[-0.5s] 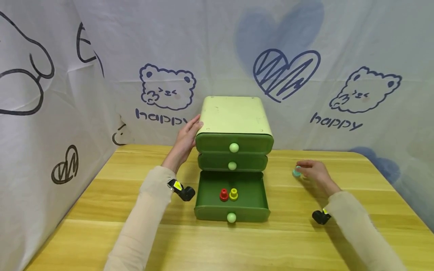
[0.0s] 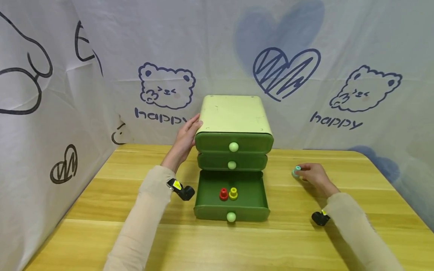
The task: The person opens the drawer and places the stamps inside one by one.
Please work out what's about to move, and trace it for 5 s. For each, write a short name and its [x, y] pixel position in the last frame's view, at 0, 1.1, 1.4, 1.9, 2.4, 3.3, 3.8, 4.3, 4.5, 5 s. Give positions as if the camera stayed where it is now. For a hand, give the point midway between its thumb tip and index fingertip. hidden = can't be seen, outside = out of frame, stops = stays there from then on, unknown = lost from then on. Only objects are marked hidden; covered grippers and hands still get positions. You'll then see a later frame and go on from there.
light blue stamp: [297, 171] [285, 174] [280, 176] [270, 179] [260, 182] [245, 189] [241, 190] stops
right hand: [289, 167] [278, 171] [272, 172] [264, 176] [255, 179] [241, 187] [237, 188] [237, 191] [236, 191] [236, 182]

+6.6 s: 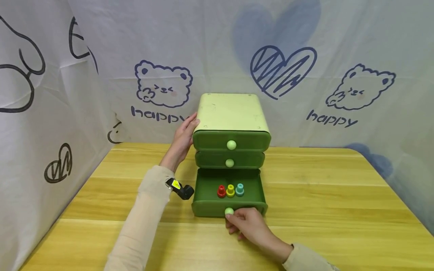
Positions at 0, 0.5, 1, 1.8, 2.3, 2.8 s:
green drawer with round knob: [229, 206] [230, 197] [230, 189] [229, 178] stops
right hand: [224, 215] [225, 206] [225, 197] [225, 184] [225, 180] [225, 180]

